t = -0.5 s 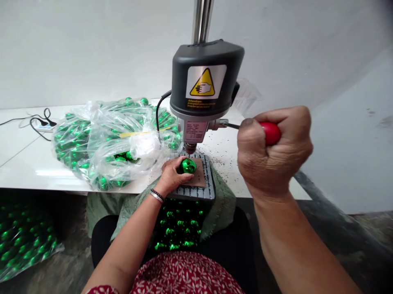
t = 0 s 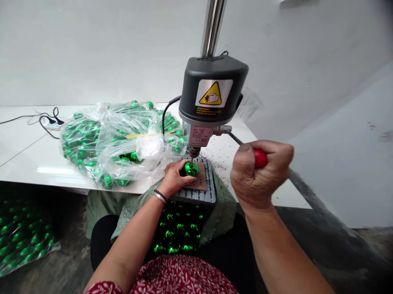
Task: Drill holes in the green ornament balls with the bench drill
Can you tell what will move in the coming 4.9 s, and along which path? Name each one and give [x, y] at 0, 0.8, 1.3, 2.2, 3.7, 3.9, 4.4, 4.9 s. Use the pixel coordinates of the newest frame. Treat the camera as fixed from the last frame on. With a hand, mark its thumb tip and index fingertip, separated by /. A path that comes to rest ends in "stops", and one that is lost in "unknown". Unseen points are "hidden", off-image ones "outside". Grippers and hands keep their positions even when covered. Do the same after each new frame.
shiny green ornament ball: hidden hidden hidden [174, 171] [191, 169] stops
drill feed lever with red knob: [258, 158] [275, 94] [275, 94] [274, 92] [274, 117] [271, 133] [265, 147] [258, 158]
left hand: [195, 178]/[192, 164] [164, 185]/[165, 171] unknown
right hand: [243, 149]/[244, 153] [255, 88]/[257, 95] [252, 89]/[256, 93] [250, 86]/[265, 92] [252, 109]/[262, 115] [252, 123]/[256, 127] [250, 136]/[251, 141] [242, 148]/[244, 152]

